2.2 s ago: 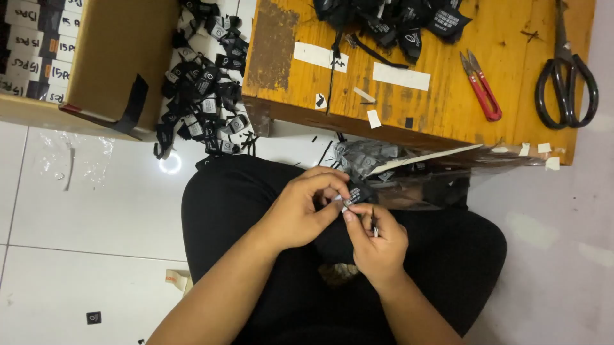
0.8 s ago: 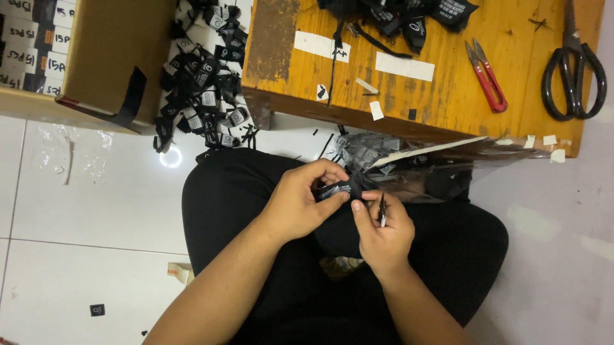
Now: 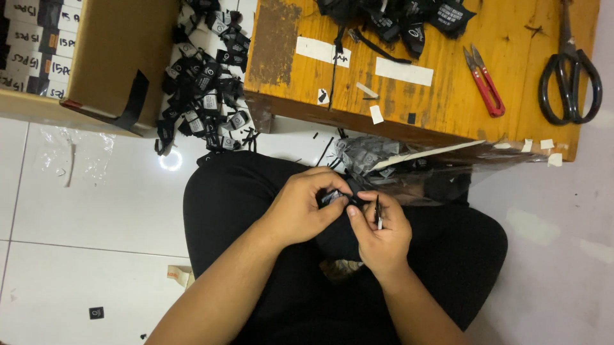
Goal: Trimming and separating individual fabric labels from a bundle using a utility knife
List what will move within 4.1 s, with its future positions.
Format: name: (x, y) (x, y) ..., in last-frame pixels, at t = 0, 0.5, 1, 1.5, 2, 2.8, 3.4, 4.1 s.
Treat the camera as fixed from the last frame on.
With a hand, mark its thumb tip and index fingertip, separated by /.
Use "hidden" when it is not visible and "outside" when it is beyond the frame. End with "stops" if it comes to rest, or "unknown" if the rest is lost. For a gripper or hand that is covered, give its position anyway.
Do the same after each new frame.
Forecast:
bundle of black fabric labels: (337, 197) (337, 197) (336, 201) (335, 197) (332, 190) (328, 186) stops
black thread snips with white tape: (378, 214) (382, 211) (382, 212) (378, 209) (375, 202) (355, 200) stops
left hand: (344, 202)/(347, 194) (344, 205)/(348, 195) (343, 207)/(346, 202) (342, 203)/(344, 201) (343, 197)/(343, 193) (342, 189)/(340, 189) stops
right hand: (351, 205)/(360, 195) (355, 202)/(359, 199) (355, 205)/(359, 201) (356, 207)/(357, 202) (364, 206)/(351, 208) (370, 201)/(338, 214) (366, 200)/(337, 212) (364, 200)/(336, 210)

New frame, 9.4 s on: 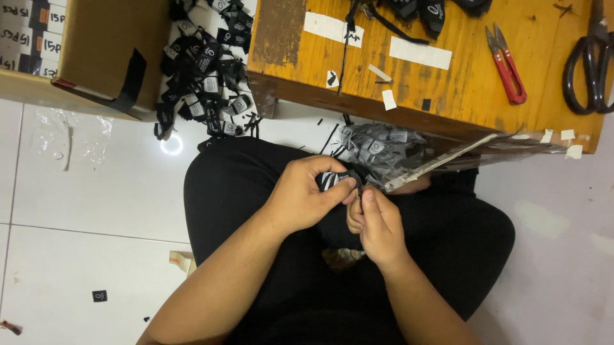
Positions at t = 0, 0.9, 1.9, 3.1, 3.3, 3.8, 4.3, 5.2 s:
bundle of black fabric labels: (337, 178) (337, 178) (338, 179) (338, 176) (335, 187) (349, 192) (344, 186) (346, 186)
black thread snips with white tape: (361, 192) (362, 191) (361, 190) (381, 185) (389, 189) (393, 191) stops
left hand: (352, 184)/(352, 186) (352, 185)/(350, 187) (353, 186)/(352, 188) (348, 183)/(351, 176) (350, 194)/(353, 192) (360, 215)/(346, 205) (356, 191)/(356, 177) (355, 191)/(354, 182)
right hand: (372, 187)/(347, 210) (373, 187)/(346, 208) (372, 188)/(348, 211) (375, 189)/(357, 193) (373, 190)/(366, 187) stops

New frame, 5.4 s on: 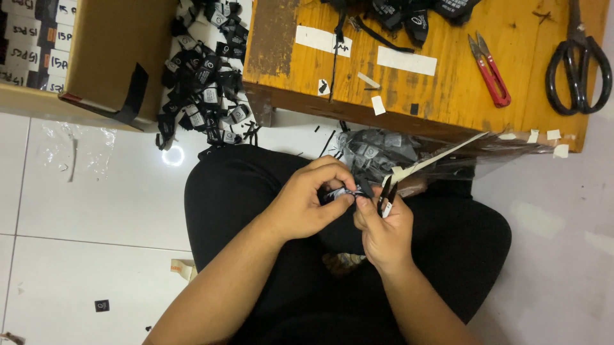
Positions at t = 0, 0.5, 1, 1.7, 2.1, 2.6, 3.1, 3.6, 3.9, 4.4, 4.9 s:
bundle of black fabric labels: (342, 193) (341, 188) (337, 179) (340, 192) (338, 187) (337, 184) (337, 183) (337, 185) (337, 188) (335, 182) (333, 184)
black thread snips with white tape: (387, 198) (385, 202) (373, 200) (381, 193) (384, 194) (388, 194) (373, 192) (380, 195) (381, 193) (367, 199) (359, 202)
left hand: (351, 198)/(350, 190) (346, 194)/(346, 187) (340, 186)/(340, 183) (348, 204)/(347, 184) (343, 195)/(342, 177) (344, 192)/(343, 177) (344, 189)/(351, 168) (345, 190)/(349, 175) (343, 190)/(343, 190) (337, 188)/(342, 190) (340, 190)/(347, 194)
right hand: (360, 196)/(363, 192) (350, 204)/(363, 182) (354, 199)/(347, 190) (356, 192)/(355, 190) (362, 195)/(358, 190) (363, 194)/(361, 189) (367, 196)/(355, 185) (355, 193)/(356, 186) (361, 191)/(356, 181) (374, 192)/(347, 197) (367, 196)/(342, 200)

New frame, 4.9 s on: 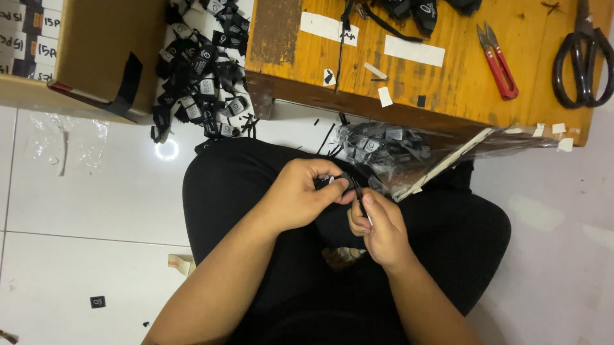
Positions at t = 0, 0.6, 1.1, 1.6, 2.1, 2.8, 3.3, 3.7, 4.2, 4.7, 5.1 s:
right hand: (368, 192)/(342, 197) (365, 194)/(342, 201) (365, 194)/(342, 202) (364, 193)/(342, 202) (362, 195)/(341, 202) (366, 193)/(344, 200) (364, 193)/(344, 204) (362, 190)/(353, 216) (362, 191)/(347, 212) (367, 191)/(347, 208) (365, 190)/(351, 218)

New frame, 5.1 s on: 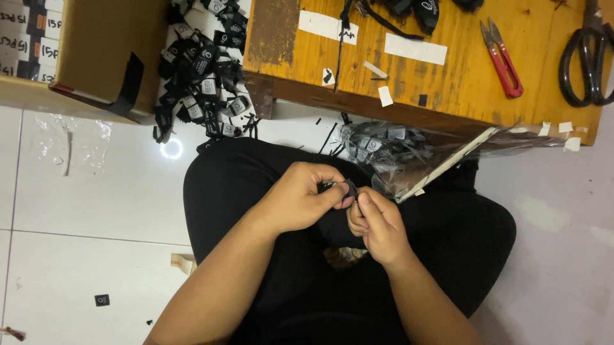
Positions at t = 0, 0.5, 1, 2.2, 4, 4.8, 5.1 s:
bundle of black fabric labels: (337, 187) (337, 187) (337, 186) (336, 186) (330, 179) (329, 171) (338, 188)
black thread snips with white tape: (356, 195) (354, 193) (356, 193) (354, 194) hidden (406, 224) (389, 193)
left hand: (342, 189)/(347, 200) (342, 191)/(345, 201) (341, 191)/(347, 199) (340, 190)/(346, 198) (333, 183)/(341, 189) (333, 185)/(328, 196) (335, 214)/(324, 217)
right hand: (366, 190)/(352, 219) (363, 189)/(347, 212) (365, 191)/(344, 208) (363, 192)/(344, 208) (519, 301)/(523, 310) (374, 224)/(368, 206) (358, 200)/(366, 173)

